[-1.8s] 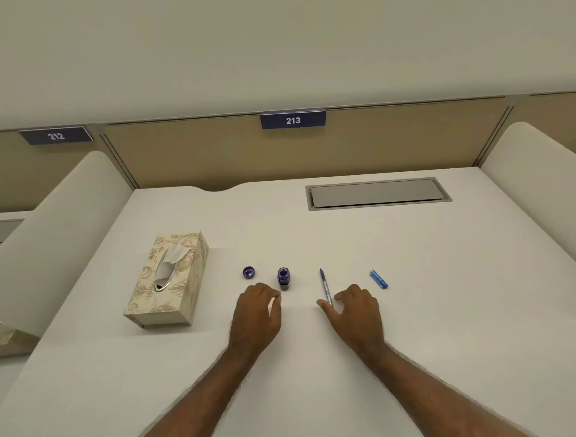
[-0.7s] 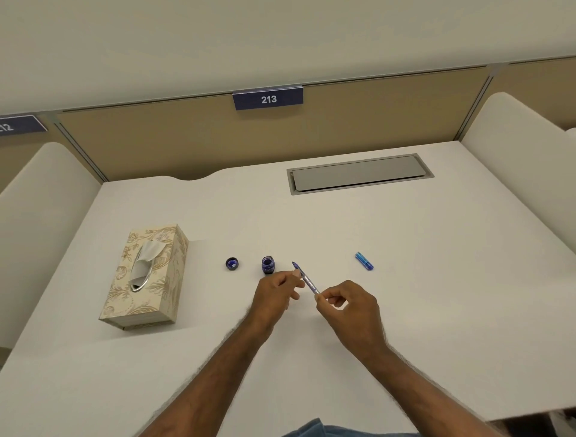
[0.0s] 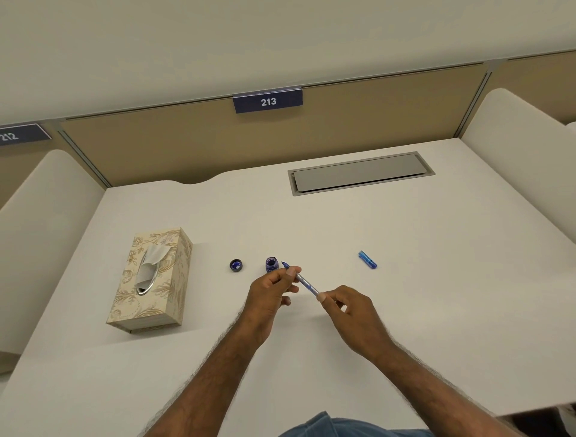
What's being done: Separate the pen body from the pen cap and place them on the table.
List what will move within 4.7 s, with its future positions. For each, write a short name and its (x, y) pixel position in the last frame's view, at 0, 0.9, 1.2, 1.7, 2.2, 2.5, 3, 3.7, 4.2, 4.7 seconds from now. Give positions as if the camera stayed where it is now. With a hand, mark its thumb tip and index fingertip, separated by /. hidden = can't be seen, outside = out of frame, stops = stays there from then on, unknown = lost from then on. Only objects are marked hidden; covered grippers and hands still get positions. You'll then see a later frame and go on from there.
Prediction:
blue pen nib section with red-tipped converter: (292, 271) (288, 275) (287, 275) (286, 279) (286, 274) (288, 273) (288, 274) (289, 276) (289, 277) (292, 283)
silver pen barrel: (308, 286) (305, 289) (306, 290) (304, 292) (306, 290) (309, 290) (311, 291) (309, 293) (309, 296) (315, 304)
left hand: (291, 269)/(299, 271) (289, 273)/(295, 275) (285, 273)/(293, 275) (284, 274)/(292, 277) (284, 271)/(293, 273) (285, 270)/(294, 271) (286, 271)/(295, 272) (286, 273)/(295, 275) (286, 275)/(295, 276) (283, 276)/(290, 277)
right hand: (323, 295)/(321, 304) (316, 300)/(318, 305) (324, 289)/(311, 305) (316, 301)/(315, 300) (321, 299)/(313, 295) (325, 292)/(315, 291) (326, 297)/(316, 298) (326, 299)/(320, 300) (324, 305)/(318, 306) (332, 314)/(327, 315)

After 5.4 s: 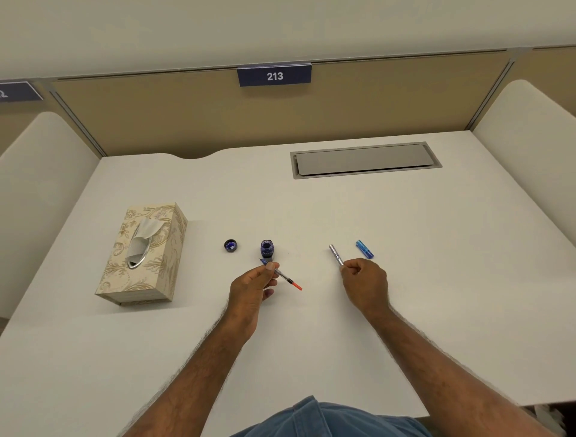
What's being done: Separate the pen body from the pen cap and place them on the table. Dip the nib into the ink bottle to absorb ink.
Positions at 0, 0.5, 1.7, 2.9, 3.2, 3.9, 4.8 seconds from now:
blue pen nib section with red-tipped converter: (283, 276) (283, 276) (305, 271) (277, 235) (271, 233) (266, 235) (264, 235)
left hand: (270, 266)/(278, 267) (271, 267)/(278, 269) (291, 271)/(295, 271) (256, 229)/(263, 234) (261, 233)/(267, 236) (261, 237)/(267, 238) (262, 239)/(270, 235)
right hand: (347, 268)/(343, 271) (340, 267)/(343, 267) (322, 278)/(321, 278) (290, 229)/(284, 227) (279, 222)/(271, 220) (268, 221)/(261, 221) (267, 222)/(263, 220)

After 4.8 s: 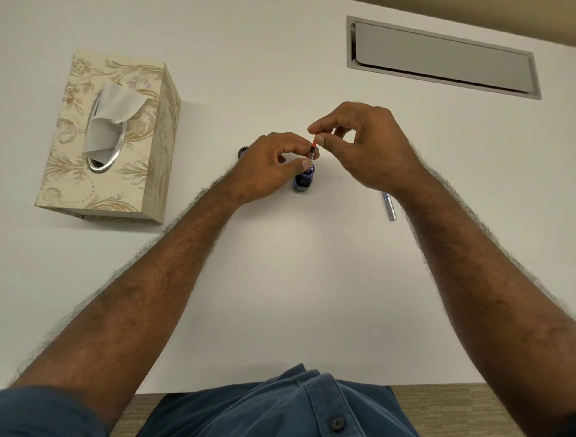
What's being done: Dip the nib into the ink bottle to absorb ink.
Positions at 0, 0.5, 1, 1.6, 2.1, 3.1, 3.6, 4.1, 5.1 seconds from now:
right hand: (323, 137)/(315, 131) (321, 137)/(320, 138) (321, 136)/(315, 135) (321, 132)/(324, 135) (318, 133)/(320, 133) (320, 135)/(318, 137) (324, 140)/(321, 136) (322, 141)/(322, 142) (321, 139)/(323, 134)

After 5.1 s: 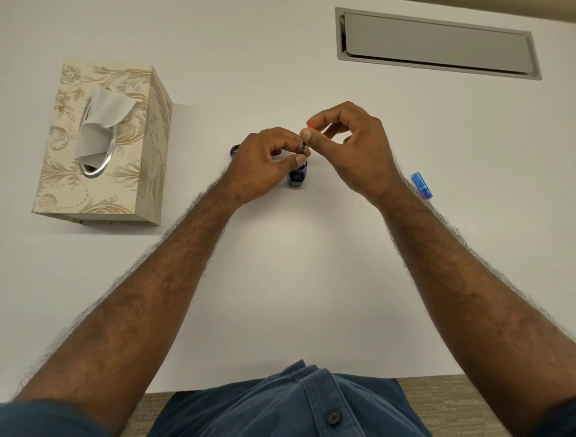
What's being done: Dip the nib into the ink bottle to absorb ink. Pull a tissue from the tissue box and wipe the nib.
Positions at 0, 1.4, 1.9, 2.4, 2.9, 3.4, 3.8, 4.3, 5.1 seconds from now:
blue pen nib section with red-tipped converter: (303, 150) (306, 149) (307, 147) (313, 145) (313, 148) (325, 148) (337, 155) (346, 167) (369, 194)
left hand: (301, 157)/(307, 151) (303, 156)/(309, 150) (302, 156)/(309, 149) (281, 127)/(297, 136) (250, 137)/(278, 149) (279, 172)/(298, 187) (328, 192)/(338, 191) (333, 171)/(341, 174) (360, 184)/(361, 188)
right hand: (310, 132)/(313, 127) (315, 131)/(314, 128) (317, 130)/(317, 130) (328, 125)/(328, 125) (327, 133)/(326, 133) (352, 129)/(348, 133) (360, 152)/(354, 155) (370, 177)/(360, 177) (395, 203)/(374, 204)

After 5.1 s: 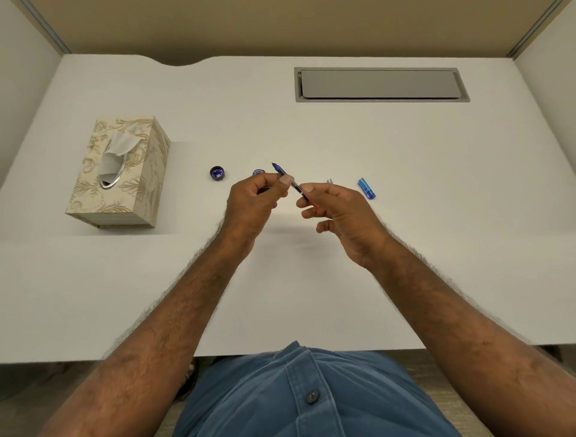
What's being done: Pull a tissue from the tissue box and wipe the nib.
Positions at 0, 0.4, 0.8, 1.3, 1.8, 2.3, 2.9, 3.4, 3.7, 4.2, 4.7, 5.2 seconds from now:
blue pen nib section with red-tipped converter: (293, 184) (290, 195) (281, 198) (253, 183) (228, 165) (234, 165) (251, 162) (280, 172) (285, 173) stops
white tissue: (118, 154) (118, 154) (118, 154) (118, 154) (116, 148) (101, 149) (89, 104) (181, 170) (215, 215) (228, 218) (235, 225) (239, 226)
left hand: (284, 176)/(290, 181) (282, 189)/(286, 193) (266, 198)/(271, 197) (172, 175)/(172, 169) (108, 156)/(98, 161) (78, 136)/(78, 143) (63, 96)/(64, 102) (171, 169)/(169, 176) (201, 206)/(198, 210) (220, 231)/(212, 207) (217, 218)/(219, 215) (235, 225)/(218, 214)
right hand: (308, 187)/(301, 192) (298, 193)/(292, 206) (286, 198)/(281, 208) (255, 186)/(252, 193) (231, 167)/(229, 176) (235, 165)/(235, 175) (253, 163)/(249, 172) (282, 174)/(277, 181) (286, 174)/(281, 180) stops

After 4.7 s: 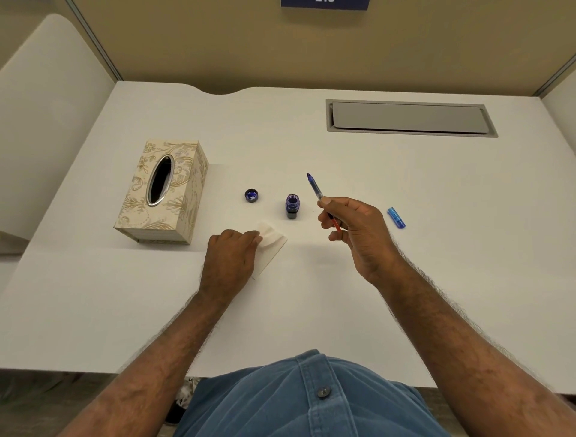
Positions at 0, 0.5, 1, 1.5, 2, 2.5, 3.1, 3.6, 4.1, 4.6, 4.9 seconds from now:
blue pen nib section with red-tipped converter: (323, 201) (324, 203) (323, 203) (326, 203) (315, 207) (317, 208) (314, 208) (318, 220) (322, 210) (321, 201) (322, 207)
white tissue: (266, 247) (269, 248) (273, 252) (273, 246) (285, 200) (291, 197) (306, 186) (309, 184) (283, 170) (296, 183) (305, 191)
left hand: (252, 240)/(253, 237) (267, 247)/(250, 235) (277, 251)/(250, 238) (277, 242)/(264, 240) (290, 202)/(288, 191) (279, 187)/(293, 183) (291, 189)/(304, 188) (295, 177)/(305, 184) (273, 170)/(279, 170) (288, 180)/(287, 178) (283, 183)/(293, 180)
right hand: (327, 202)/(320, 208) (328, 203)/(321, 209) (325, 204)/(320, 209) (328, 205)/(322, 208) (321, 209)/(314, 213) (321, 210)/(316, 213) (319, 207)/(312, 212) (314, 210)/(308, 213) (323, 211)/(319, 216) (324, 204)/(319, 208) (324, 208)/(318, 213)

